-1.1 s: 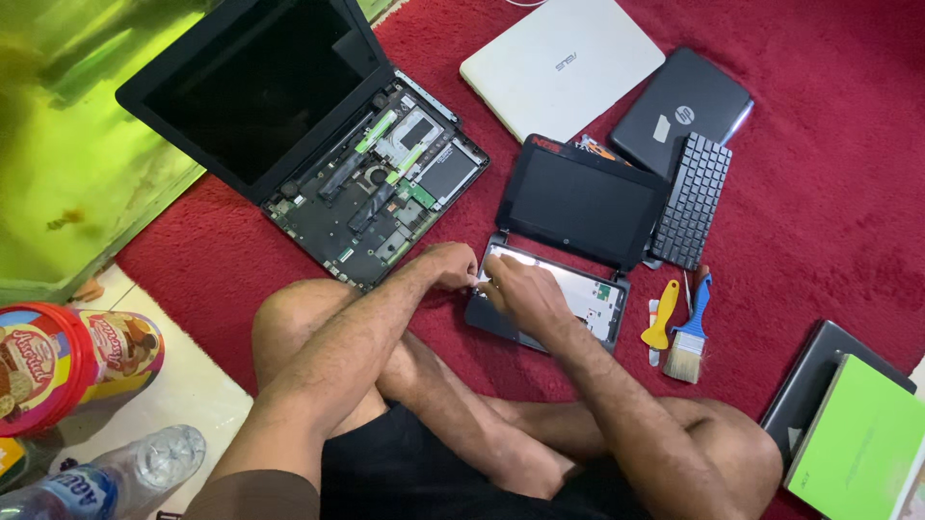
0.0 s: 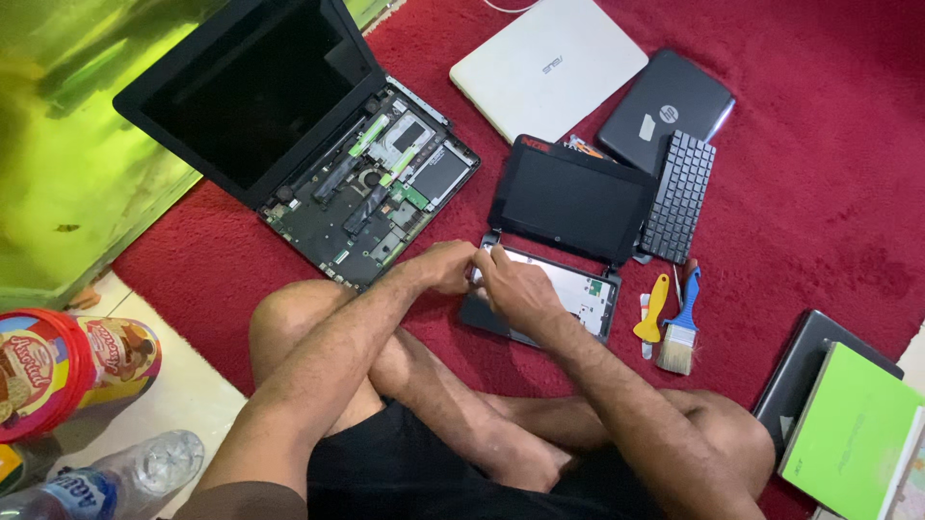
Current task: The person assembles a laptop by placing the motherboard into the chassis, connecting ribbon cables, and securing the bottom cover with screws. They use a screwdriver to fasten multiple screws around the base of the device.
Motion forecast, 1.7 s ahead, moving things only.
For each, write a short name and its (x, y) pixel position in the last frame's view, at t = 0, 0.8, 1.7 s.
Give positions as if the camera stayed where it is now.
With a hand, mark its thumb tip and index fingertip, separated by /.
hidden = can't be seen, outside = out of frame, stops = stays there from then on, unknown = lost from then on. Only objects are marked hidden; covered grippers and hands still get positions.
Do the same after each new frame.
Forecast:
left hand: (469, 281)/(482, 279) (462, 287)/(466, 289) (457, 284)/(462, 283)
right hand: (487, 286)/(482, 257) (478, 287)/(473, 287) (484, 295)/(474, 282)

